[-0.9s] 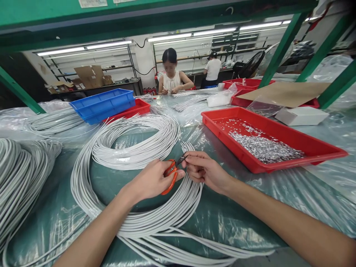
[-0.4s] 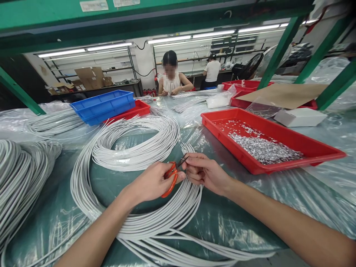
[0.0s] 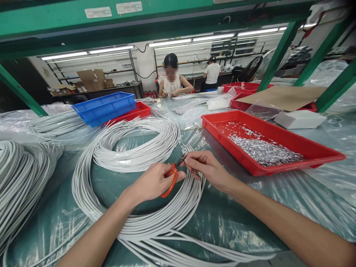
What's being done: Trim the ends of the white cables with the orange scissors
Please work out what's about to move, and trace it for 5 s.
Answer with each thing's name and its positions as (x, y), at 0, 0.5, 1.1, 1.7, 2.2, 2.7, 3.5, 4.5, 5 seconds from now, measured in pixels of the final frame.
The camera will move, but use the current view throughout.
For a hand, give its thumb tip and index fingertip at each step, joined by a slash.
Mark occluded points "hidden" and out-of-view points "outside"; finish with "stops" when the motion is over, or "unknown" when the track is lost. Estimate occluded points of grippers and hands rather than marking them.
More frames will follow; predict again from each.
orange-handled scissors: (174, 174) (173, 173) (173, 173) (173, 173) (173, 175) (174, 175) (164, 163) (173, 171) (172, 172)
left hand: (181, 175)/(166, 180) (183, 173)/(166, 179) (183, 173)/(172, 184) (184, 171)/(177, 185) (186, 172)/(180, 188) (187, 173)/(181, 190) (181, 163)/(179, 162) (182, 176)/(166, 181) (183, 177)/(171, 184)
right hand: (183, 159)/(184, 168) (183, 159)/(183, 165) (183, 158)/(183, 164) (184, 154)/(185, 165) (185, 157)/(186, 163) (187, 157)/(191, 165) (181, 163)/(179, 168) (185, 158)/(184, 164) (185, 159)/(185, 165)

